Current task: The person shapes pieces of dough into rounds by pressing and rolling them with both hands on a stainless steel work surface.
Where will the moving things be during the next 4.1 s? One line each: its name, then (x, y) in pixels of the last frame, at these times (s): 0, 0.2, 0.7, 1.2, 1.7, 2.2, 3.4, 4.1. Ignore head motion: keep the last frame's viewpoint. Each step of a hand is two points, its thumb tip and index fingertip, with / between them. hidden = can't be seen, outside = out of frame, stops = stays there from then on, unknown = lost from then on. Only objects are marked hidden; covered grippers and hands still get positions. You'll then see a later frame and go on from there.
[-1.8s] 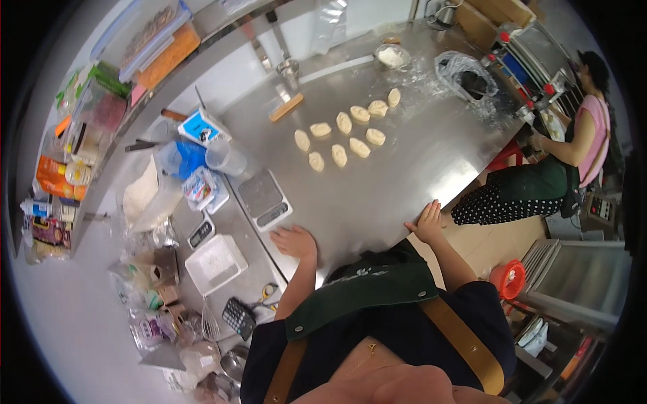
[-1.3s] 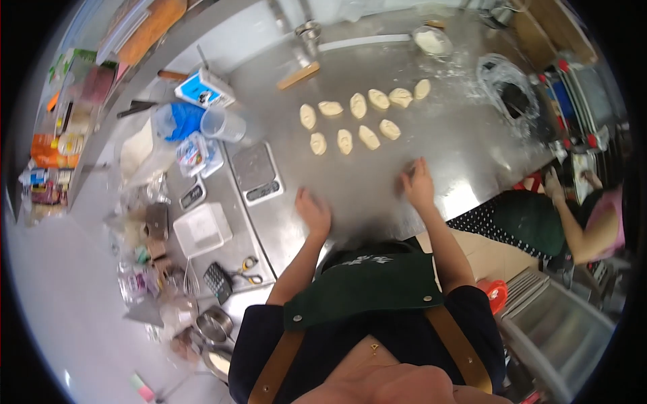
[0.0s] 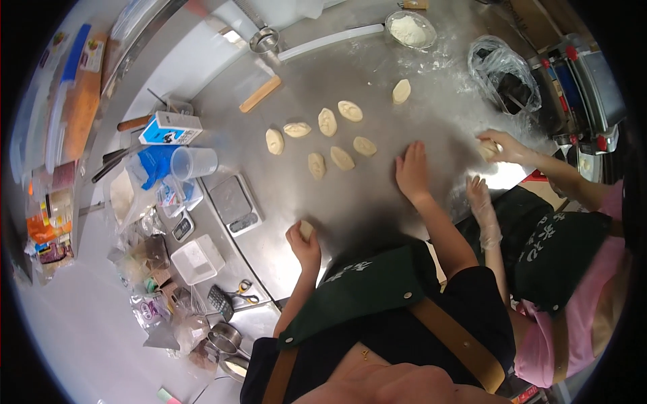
pale dough piece: (305, 230) (310, 233) (316, 232) (303, 247) (305, 250) hidden (363, 199) (362, 198)
left hand: (312, 232)/(299, 222) (317, 236)/(304, 227) (323, 235)/(310, 225) (310, 246)/(297, 237) (311, 252)/(299, 242) (362, 212)/(362, 192) (362, 206)/(353, 183) (360, 229)/(363, 202)
right hand: (401, 158)/(412, 144) (423, 95)/(434, 83) (432, 88)/(438, 76) (363, 206)/(360, 207) (370, 198)/(379, 180) (389, 212)/(393, 195) (364, 212)/(368, 188) (366, 223)/(364, 202)

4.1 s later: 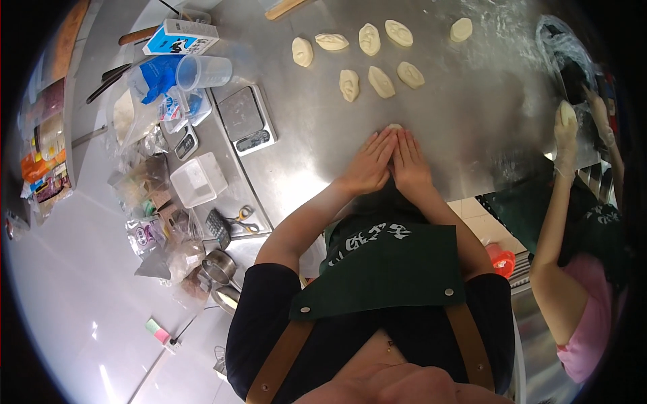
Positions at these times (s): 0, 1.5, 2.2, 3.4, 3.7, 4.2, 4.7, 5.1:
pale dough piece: (393, 133) (395, 132) (395, 134) (480, 62) stops
left hand: (386, 167)/(396, 136) (355, 147)/(359, 122) (389, 132)/(384, 123) (337, 144)/(321, 133) (343, 150)/(326, 136) (346, 147)/(330, 133) unknown
right hand: (394, 161)/(397, 138) (375, 165)/(382, 132) (397, 140)/(401, 129) (487, 52)/(502, 49) (482, 30)/(502, 27) (525, 59)/(507, 50) (392, 153)/(389, 137) (413, 82)/(408, 58)

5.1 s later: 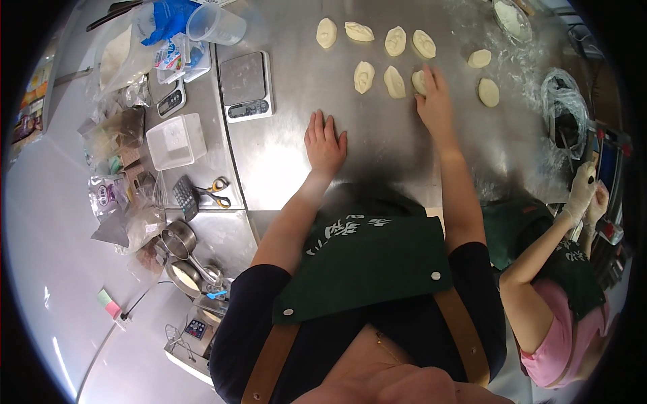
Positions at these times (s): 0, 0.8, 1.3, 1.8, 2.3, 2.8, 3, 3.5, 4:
pale dough piece: (421, 82) (391, 135) (388, 132) (384, 133) (387, 132) (387, 134) (388, 136) (412, 142) (509, 121)
right hand: (421, 90)/(424, 67) (396, 156)/(413, 130) (389, 154)/(402, 129) (385, 159)/(388, 135) (382, 162)/(386, 136) (380, 157)/(386, 135) (402, 145)/(411, 127) (410, 144)/(409, 137) (508, 121)/(509, 120)

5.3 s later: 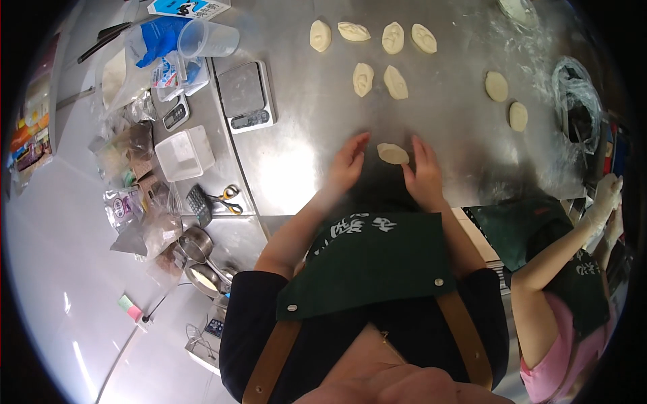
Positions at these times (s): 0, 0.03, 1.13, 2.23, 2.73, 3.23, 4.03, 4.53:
pale dough piece: (392, 154) (392, 154) (393, 153) (394, 150) (394, 149) (394, 153) (402, 168) (410, 163)
left hand: (361, 153)/(364, 136) (363, 157)/(367, 136) (382, 156)/(391, 130) (379, 173)/(388, 149) (382, 169)/(389, 144) (376, 154)/(383, 134) (389, 158)/(387, 150) (394, 151)/(393, 145)
right hand: (404, 165)/(405, 138) (405, 169)/(412, 142) (389, 165)/(408, 140) (387, 174)/(393, 149) (388, 171)/(393, 146) (391, 171)/(401, 148) (397, 166)/(398, 148) (397, 164)/(400, 150)

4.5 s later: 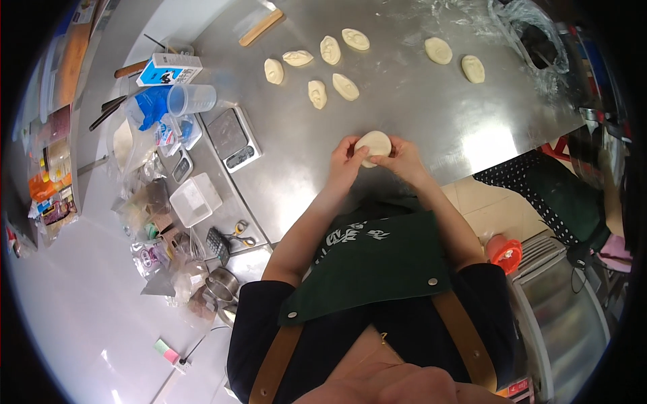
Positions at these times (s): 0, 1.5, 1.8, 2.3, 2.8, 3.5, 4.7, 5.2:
pale dough piece: (373, 147) (425, 17) stops
pale dough piece: (355, 39) (352, 37) (350, 40) (353, 37) (370, 59) (359, 128) (362, 136) (360, 134)
left hand: (365, 147)/(364, 142) (340, 144)/(337, 138) (340, 154)/(336, 148) (343, 155)/(341, 149) (344, 165)/(340, 156) (358, 148)/(351, 115) (362, 169)/(364, 140) (368, 168)/(363, 138)
right hand: (371, 158)/(372, 144) (358, 50)/(355, 32) (356, 51)/(347, 38) (360, 50)/(349, 30) (375, 73)/(370, 55) (369, 148)/(375, 117) (369, 168)/(368, 140) (369, 164)/(366, 136)

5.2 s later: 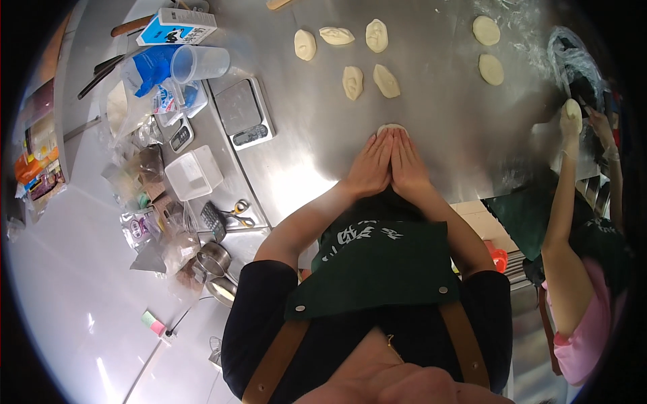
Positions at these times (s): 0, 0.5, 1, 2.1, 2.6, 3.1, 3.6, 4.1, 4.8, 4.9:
pale dough piece: (391, 136) (393, 136) (394, 137) (394, 137) (393, 137) (388, 154) (426, 145) (524, 67) stops
left hand: (390, 169)/(391, 137) (388, 167)/(390, 135) (351, 158)/(354, 131) (359, 139)/(365, 121) (383, 123)/(383, 114) (378, 152)/(381, 146) (381, 149)/(378, 137) (374, 173)/(372, 163) (364, 167)/(361, 157) (360, 164)/(357, 154)
right hand: (391, 166)/(395, 137) (389, 167)/(392, 136) (374, 167)/(383, 132) (371, 167)/(381, 133) (404, 132)/(408, 119) (390, 161)/(390, 149) (426, 140)/(424, 131) (525, 67)/(523, 67) (514, 62)/(525, 57) (487, 52)/(495, 42)

